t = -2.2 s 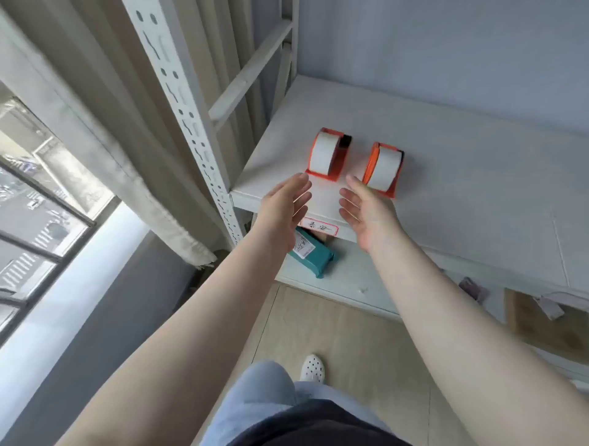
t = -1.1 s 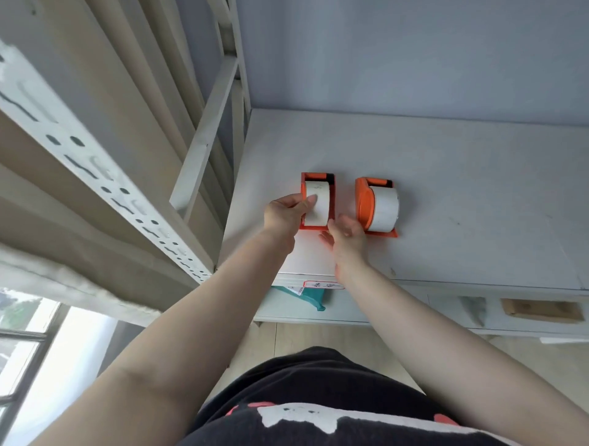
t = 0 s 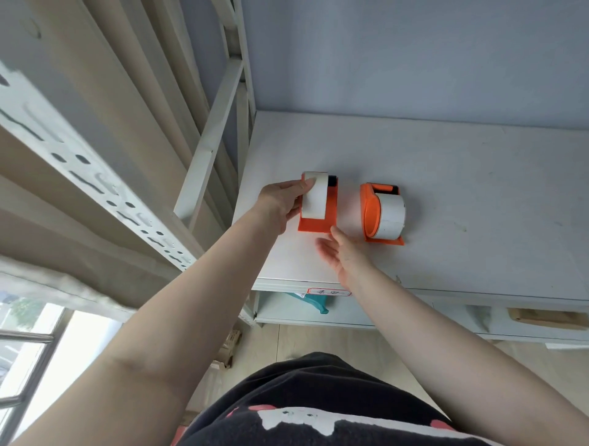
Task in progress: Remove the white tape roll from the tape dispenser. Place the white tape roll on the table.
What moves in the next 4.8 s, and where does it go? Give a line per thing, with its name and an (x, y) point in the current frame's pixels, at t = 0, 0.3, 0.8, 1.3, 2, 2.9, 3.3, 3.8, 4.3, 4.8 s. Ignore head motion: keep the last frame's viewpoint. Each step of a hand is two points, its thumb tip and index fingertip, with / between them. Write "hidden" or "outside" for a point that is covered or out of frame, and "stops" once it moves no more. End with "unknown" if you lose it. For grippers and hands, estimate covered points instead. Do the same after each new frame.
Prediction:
white tape roll: (315, 195) (319, 196) (325, 196) (340, 188) (341, 175) (332, 157) (359, 173) (480, 211) outside outside
left hand: (315, 181)/(308, 184) (319, 181)/(313, 185) (309, 177)/(309, 183) (305, 176)/(302, 180) (307, 193)/(301, 197) (306, 155)/(319, 153) (341, 168)/(341, 165) (459, 214)/(466, 219) outside outside
right hand: (328, 227)/(325, 235) (329, 196)/(327, 210) (324, 186)/(328, 201) (337, 175)/(347, 190) (339, 166)/(343, 176) (353, 158)/(343, 163) (379, 177)/(375, 177) (523, 248)/(499, 248) outside outside

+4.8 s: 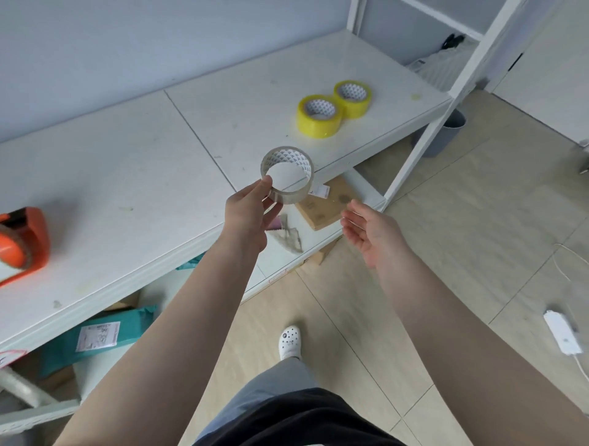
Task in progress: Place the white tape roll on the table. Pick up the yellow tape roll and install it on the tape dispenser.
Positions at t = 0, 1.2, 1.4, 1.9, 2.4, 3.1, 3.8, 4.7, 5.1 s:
white tape roll: (286, 174) (305, 110) (296, 101) (285, 79) (293, 91) (292, 91) (292, 91) (292, 91) hidden
yellow tape roll: (319, 115) (319, 115) (319, 115) (318, 115) (319, 117) (315, 109) (316, 114) (206, 255) (125, 352)
left hand: (272, 182)/(275, 185) (308, 111)/(314, 114) (300, 101)/(305, 104) (285, 73)/(286, 84) (290, 83)/(288, 95) (292, 89)/(300, 91) (312, 92)/(298, 96) (171, 248)/(169, 259) (86, 352)/(73, 349)
right hand: (349, 201)/(345, 207) (359, 106)/(360, 117) (350, 100)/(354, 115) (330, 107)/(336, 121) (329, 111)/(335, 124) (333, 107)/(334, 119) (333, 73)/(314, 85) (195, 236)/(182, 230) (77, 360)/(62, 349)

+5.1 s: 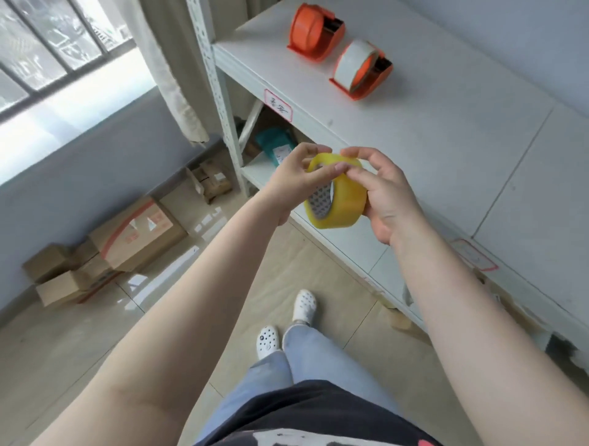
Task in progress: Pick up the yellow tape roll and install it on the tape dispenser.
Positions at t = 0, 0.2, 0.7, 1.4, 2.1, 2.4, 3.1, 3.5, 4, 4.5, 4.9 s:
orange tape dispenser: (315, 32) (315, 32) (315, 32) (315, 32) (315, 32) (314, 27) (290, 18) (290, 23) stops
yellow tape roll: (335, 190) (307, 155) (264, 90) (227, 28) outside outside outside outside (287, 2) stops
left hand: (347, 166)/(332, 155) (314, 132)/(305, 122) (267, 65)/(263, 60) (243, 21)/(246, 12) outside/(297, 10) (304, 14)/(306, 20) outside outside outside/(297, 3) outside/(299, 11) (291, 6)/(297, 14)
right hand: (339, 162)/(340, 149) (314, 122)/(312, 118) (268, 55)/(270, 53) outside outside outside outside outside outside outside outside

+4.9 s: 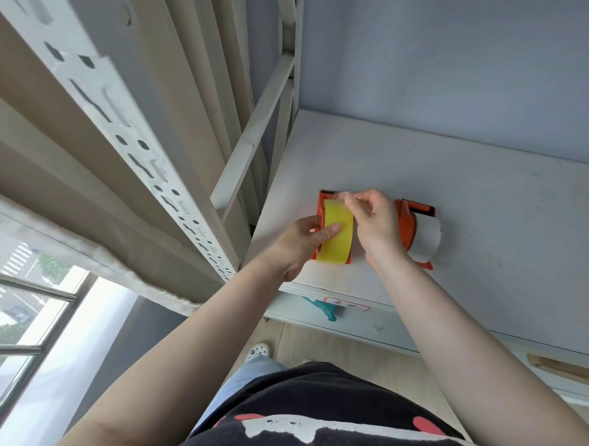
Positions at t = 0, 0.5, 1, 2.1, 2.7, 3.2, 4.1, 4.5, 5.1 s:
left hand: (338, 227)/(340, 225) (340, 213)/(335, 222) (338, 203)/(336, 216) (343, 189)/(328, 215) (344, 219)/(329, 221) (341, 207)/(324, 218) (337, 208)/(328, 217) (345, 214)/(324, 217) (338, 203)/(326, 214)
right hand: (345, 193)/(347, 197) (356, 185)/(353, 191) (353, 185)/(345, 195) (343, 178)/(340, 188) (368, 191)/(364, 193) (367, 204)/(360, 203) (375, 200)/(366, 200) (384, 200)/(372, 200) (378, 208)/(371, 206)

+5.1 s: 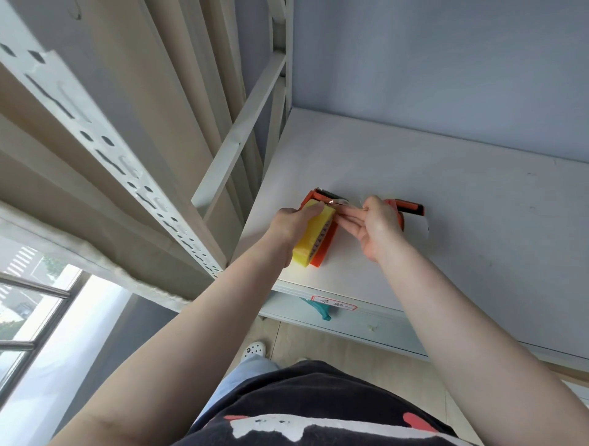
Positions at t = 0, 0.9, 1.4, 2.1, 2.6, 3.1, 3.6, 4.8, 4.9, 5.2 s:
left hand: (322, 201)/(311, 212) (321, 208)/(298, 213) (322, 208)/(298, 214) (318, 201)/(304, 217) (323, 207)/(309, 218) (320, 200)/(300, 210) (321, 208)/(300, 212) (313, 206)/(304, 217) stops
right hand: (364, 207)/(357, 205) (365, 198)/(367, 202) (366, 196)/(359, 199) (345, 200)/(343, 204) (341, 207)/(335, 210) (341, 216)/(350, 213) (347, 213)/(358, 209) (337, 197)/(346, 192) (338, 198)/(349, 197) (343, 193)/(350, 200)

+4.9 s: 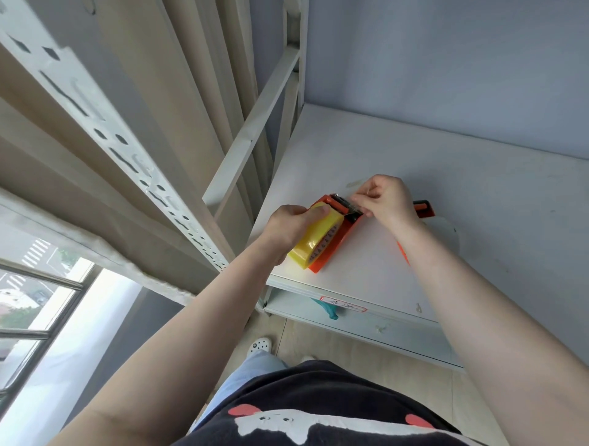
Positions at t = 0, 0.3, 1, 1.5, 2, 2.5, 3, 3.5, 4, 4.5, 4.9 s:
orange tape dispenser: (329, 233) (329, 232) (333, 230) (336, 229) (339, 234) (336, 242) (320, 240) (310, 240) (308, 222) (326, 187) (335, 174)
yellow tape roll: (317, 235) (316, 235) (318, 234) (317, 235) (313, 246) (317, 251) (298, 249) (284, 248) (277, 226) (299, 187) (315, 173)
left hand: (327, 204)/(317, 215) (327, 200)/(317, 217) (337, 216)/(325, 226) (326, 213)/(322, 227) (319, 222)/(317, 238) (331, 226)/(327, 240) (304, 225)/(305, 235) (290, 224)/(293, 237) (274, 191)/(292, 206) (307, 138)/(314, 168) (323, 122)/(322, 158)
right hand: (350, 197)/(361, 197) (355, 193)/(362, 200) (348, 185)/(355, 179) (362, 176)/(359, 174) (357, 166)/(370, 166) (351, 166)/(361, 168) (367, 153)/(379, 153) (379, 144)/(390, 146) (370, 183)/(397, 162) (329, 212)/(322, 206) (338, 216)/(333, 211)

